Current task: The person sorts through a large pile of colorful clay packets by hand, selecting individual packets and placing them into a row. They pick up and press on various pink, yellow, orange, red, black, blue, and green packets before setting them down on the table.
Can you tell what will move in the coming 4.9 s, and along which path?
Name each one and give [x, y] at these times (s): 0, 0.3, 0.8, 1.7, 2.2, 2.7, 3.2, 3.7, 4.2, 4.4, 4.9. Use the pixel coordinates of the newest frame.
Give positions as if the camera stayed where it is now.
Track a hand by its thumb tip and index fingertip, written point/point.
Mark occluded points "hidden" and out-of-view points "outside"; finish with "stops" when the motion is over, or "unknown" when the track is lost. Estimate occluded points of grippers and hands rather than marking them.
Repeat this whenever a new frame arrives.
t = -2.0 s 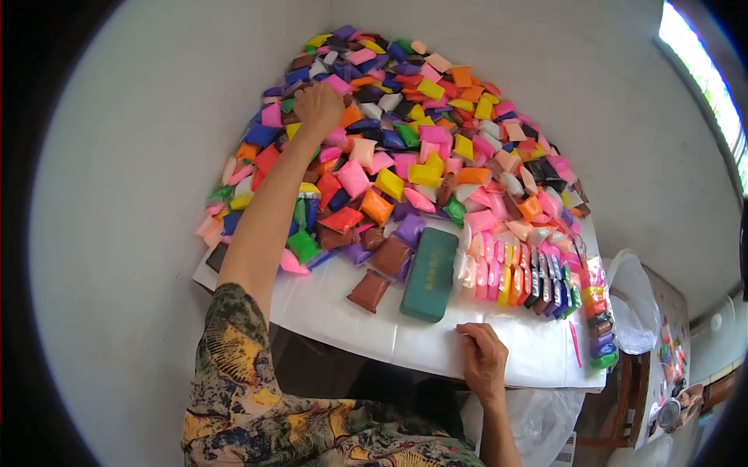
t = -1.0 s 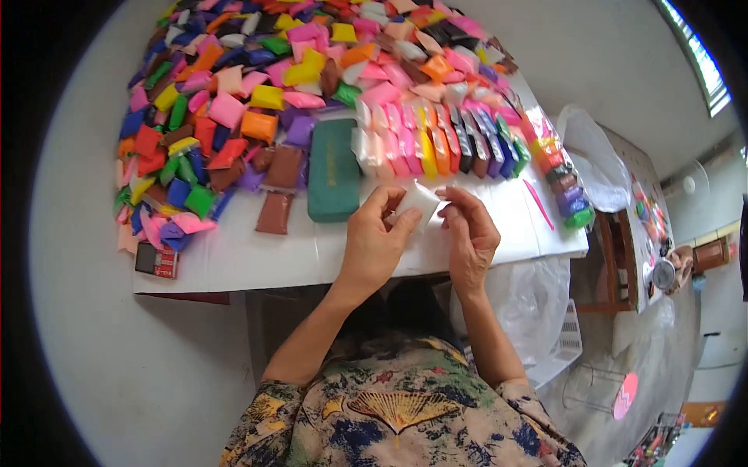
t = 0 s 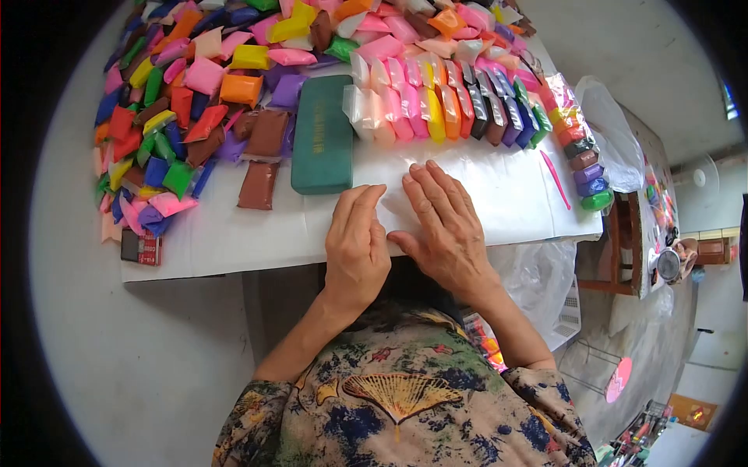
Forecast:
white clay packet: [397, 208] [436, 200] [440, 215] [448, 214] [449, 202] [426, 191] [359, 156] [360, 147] stops
left hand: [368, 208]/[381, 186] [373, 217]/[382, 194] [417, 237]/[418, 214] [423, 232]/[424, 223] [423, 233]/[426, 227] [374, 227]/[378, 202] [323, 209]/[315, 183] [324, 213]/[314, 183] [187, 75]/[187, 63] [226, 44]/[229, 34] [223, 51]/[208, 31]
right hand: [398, 230]/[409, 179] [426, 210]/[440, 172] [458, 194]/[475, 177] [459, 237]/[474, 229] [460, 235]/[466, 235] [421, 207]/[436, 198] [366, 188]/[386, 179] [369, 180]/[383, 174] [397, 208]/[404, 199] stops

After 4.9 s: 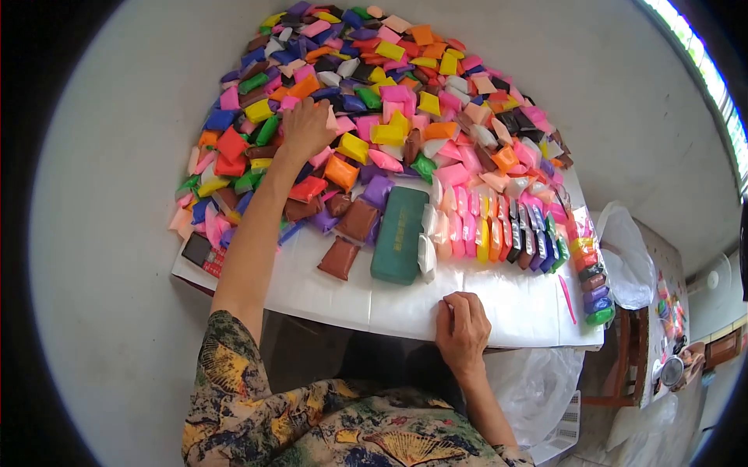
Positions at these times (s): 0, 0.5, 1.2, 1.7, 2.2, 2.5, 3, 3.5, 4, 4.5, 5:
peach clay packet: [330, 119] [469, 305] [451, 311] [465, 312] [465, 309] [466, 312] [469, 300] [445, 264] stops
left hand: [333, 131]/[325, 106] [462, 326]/[479, 280] [440, 337]/[449, 313] [446, 334]/[449, 321] [445, 331]/[449, 325] [445, 330]/[448, 325] [449, 334]/[451, 324] [413, 303]/[422, 289] [423, 271]/[427, 249] [418, 272]/[420, 247] [377, 278]/[380, 256]
right hand: [445, 306]/[447, 300] [478, 309]/[490, 286] [450, 328]/[460, 294] [472, 337]/[486, 324] [474, 335]/[478, 328] [477, 332]/[489, 312] [460, 322]/[480, 292] [446, 285]/[456, 260] [443, 279]/[452, 255] [442, 281]/[454, 256] [453, 293]/[466, 270]

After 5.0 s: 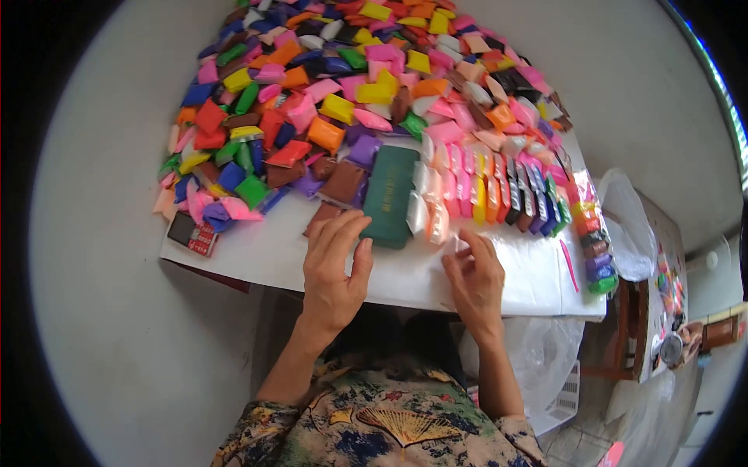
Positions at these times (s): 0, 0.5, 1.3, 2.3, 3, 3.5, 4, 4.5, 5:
light pink clay packet: hidden hidden hidden [476, 274] [482, 276] [485, 274] [488, 282] [490, 270] [456, 231]
left hand: [363, 242]/[365, 218] [320, 130]/[316, 128] [321, 98]/[315, 70] [448, 293]/[458, 259] [455, 284]/[459, 274] [454, 288]/[461, 280] [463, 300]/[470, 292] [469, 306]/[478, 291] [445, 281]/[450, 256]
right hand: [448, 257]/[461, 232] [456, 270]/[462, 252] [455, 269]/[461, 252] [481, 284]/[497, 259] [469, 305]/[493, 283] [481, 300]/[487, 298] [490, 296]/[506, 285] [483, 278]/[490, 257] [456, 252]/[467, 231]

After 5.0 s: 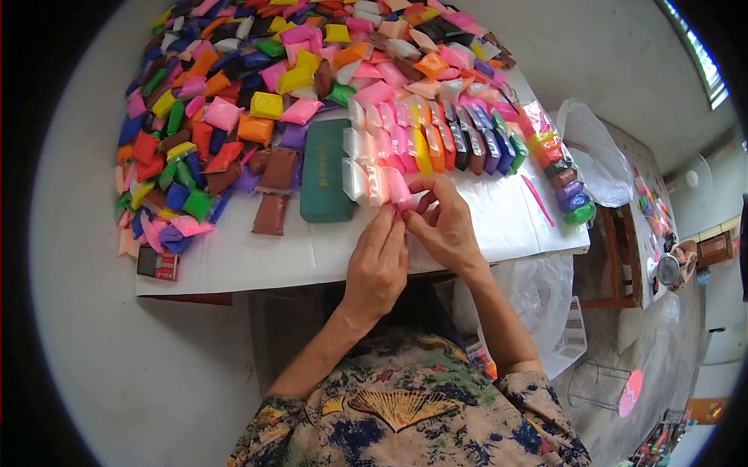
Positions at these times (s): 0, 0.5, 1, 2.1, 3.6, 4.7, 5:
hot pink clay packet: [273, 75] [273, 75] [273, 75] [278, 72] [457, 245] [452, 236] [450, 232]
left hand: [401, 242]/[399, 215] [388, 242]/[390, 214] [384, 245]/[380, 211] [269, 74]/[271, 63] [447, 241]/[440, 207] [438, 261]/[437, 246] [435, 259]/[437, 249]
right hand: [407, 210]/[412, 186] [397, 204]/[410, 187] [399, 203]/[410, 188] [414, 213]/[422, 195] [470, 230]/[480, 213] [463, 263]/[475, 253] [465, 258]/[470, 253]

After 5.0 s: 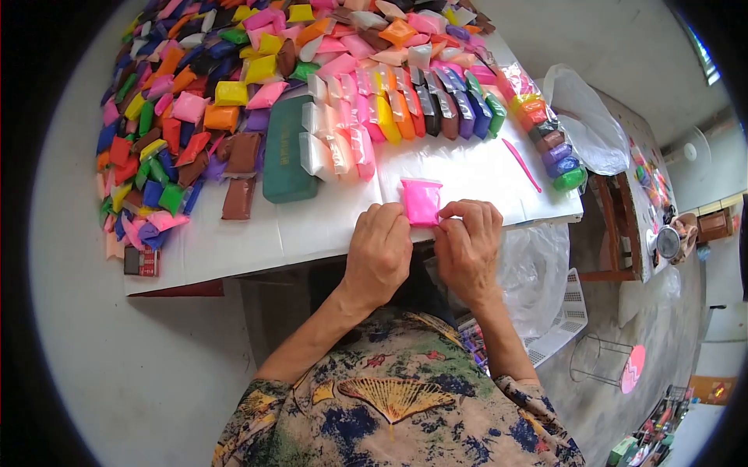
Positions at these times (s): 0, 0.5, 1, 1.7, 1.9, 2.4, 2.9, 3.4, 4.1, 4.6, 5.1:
hot pink clay packet: [422, 202] [428, 193] [400, 150] [378, 149] stops
yellow clay packet: [231, 93] [231, 93] [231, 93] [231, 93] [231, 93] [235, 94] [376, 201] [409, 206] [431, 204] [432, 201] [435, 191]
left hand: [405, 231]/[406, 221] [409, 229]/[402, 221] [380, 216]/[379, 198] [368, 214]/[367, 199] [326, 207]/[324, 191] [224, 105]/[224, 82] [372, 231]/[354, 182] [414, 247]/[396, 193] [402, 223]/[403, 208] [407, 226]/[409, 218] [403, 221]/[405, 203]
right hand: [439, 228]/[443, 223] [440, 219]/[452, 185] [394, 180]/[404, 140] [384, 171]/[392, 147] [383, 171]/[392, 151] [408, 177]/[412, 162] [456, 166]/[455, 147] [408, 239]/[411, 192] [441, 240]/[454, 207] [444, 231]/[448, 228] [441, 203]/[442, 195]

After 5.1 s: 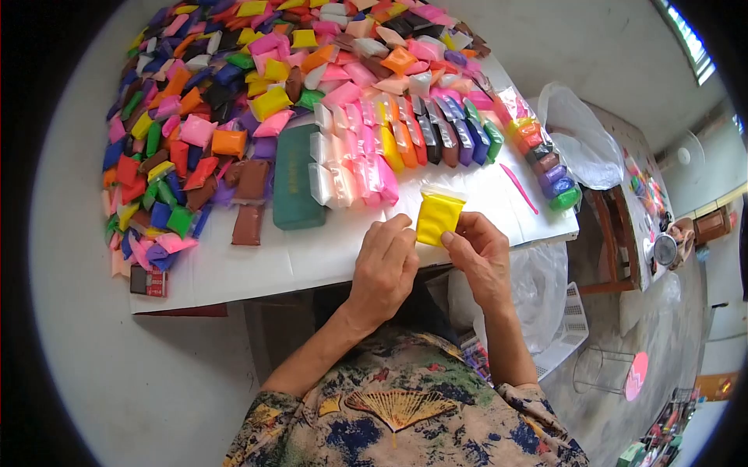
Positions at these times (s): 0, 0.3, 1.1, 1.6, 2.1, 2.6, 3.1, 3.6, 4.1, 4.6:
yellow clay packet: [438, 218] [416, 179] [398, 173] stops
orange clay packet: [229, 142] [229, 142] [229, 142] [236, 145] [239, 154] [430, 232] [403, 242] [425, 233] [438, 224] [434, 180]
left hand: [409, 248]/[411, 231] [398, 249]/[400, 229] [384, 258]/[391, 244] [225, 145]/[230, 121] [243, 171]/[232, 131] [436, 252]/[416, 203] [389, 250]/[393, 231] [402, 255]/[405, 246] [421, 259]/[419, 244] [414, 242]/[419, 219]
right hand: [444, 230]/[445, 222] [418, 202]/[433, 195] [406, 201]/[413, 185] [415, 214]/[421, 202] [424, 211]/[428, 199] [448, 245]/[453, 211] [408, 261]/[409, 224] [433, 259]/[442, 253] [432, 253]/[449, 246] [426, 201]/[435, 178]

